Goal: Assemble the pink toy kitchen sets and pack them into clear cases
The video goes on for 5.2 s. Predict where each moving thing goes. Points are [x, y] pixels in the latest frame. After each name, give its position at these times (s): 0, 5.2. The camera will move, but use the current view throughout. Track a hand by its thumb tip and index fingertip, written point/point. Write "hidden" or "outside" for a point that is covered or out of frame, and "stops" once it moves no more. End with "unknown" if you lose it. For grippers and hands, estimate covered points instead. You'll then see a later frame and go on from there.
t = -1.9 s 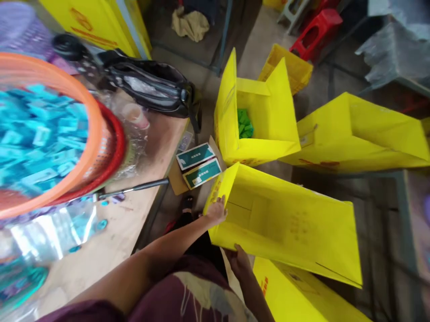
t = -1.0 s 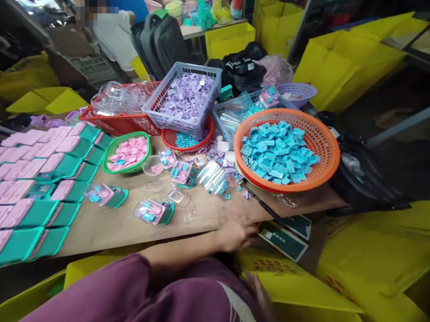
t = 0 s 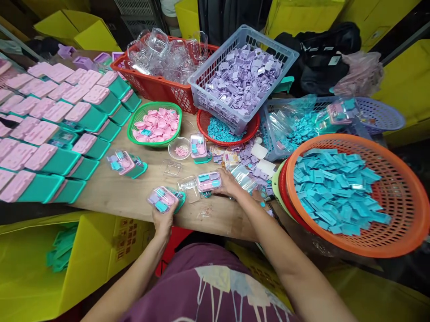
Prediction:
toy kitchen set in clear case: [165, 200] outside
toy kitchen set in clear case: [210, 182] outside
left hand: [175, 203]/[158, 202] outside

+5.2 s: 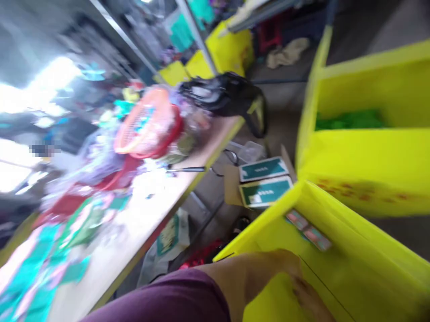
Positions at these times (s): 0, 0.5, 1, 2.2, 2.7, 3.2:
toy kitchen set in clear case: hidden outside [31, 273] [54, 280] [60, 300] hidden
toy kitchen set in clear case: hidden [35, 207] [55, 206] [52, 226] [67, 224] hidden
left hand: [311, 262]/[311, 262] [123, 206]/[132, 197] [38, 263]/[17, 287] [67, 283]/[70, 283] unknown

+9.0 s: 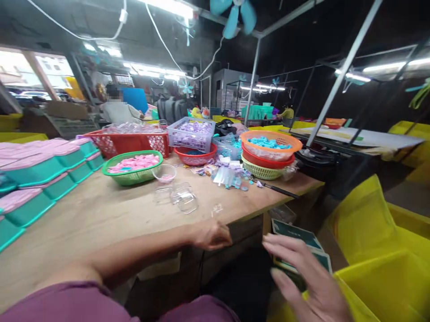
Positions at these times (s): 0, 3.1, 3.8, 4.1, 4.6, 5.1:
teal toy case with pink top: hidden outside outside outside [11, 239] [52, 234]
teal toy case with pink top: hidden outside outside outside [42, 203] [43, 211]
left hand: [230, 244]/[233, 248] outside outside outside [40, 237]/outside [51, 233]/outside

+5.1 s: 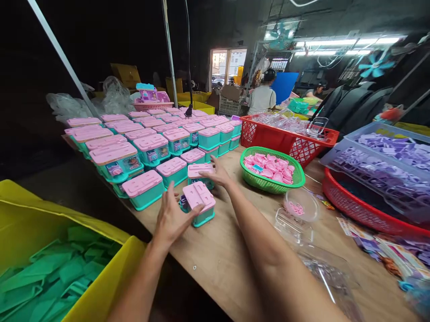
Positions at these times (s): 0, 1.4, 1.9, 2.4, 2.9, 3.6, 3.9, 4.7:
teal toy case with pink top: [199, 202] [216, 194] stops
teal toy case with pink top: [201, 174] [251, 207] stops
teal toy case with pink top: [143, 190] [148, 185] [146, 208] [237, 272] [374, 277] [363, 261] [390, 246] [348, 213]
teal toy case with pink top: [172, 172] [172, 172] [165, 182] [260, 259] [385, 304] [397, 289] [397, 289] [362, 270]
left hand: [200, 206]/[175, 182] [162, 190]/[147, 173] [156, 204]/[137, 190] [210, 274]/[223, 241] [312, 268]/[327, 236] [293, 245]/[297, 222] [316, 242]/[308, 209] [324, 221]/[305, 189]
right hand: [199, 173]/[209, 157] [185, 189]/[185, 161] [166, 200]/[170, 179] [265, 296]/[259, 268] outside/[400, 297] [325, 233]/[327, 224] unknown

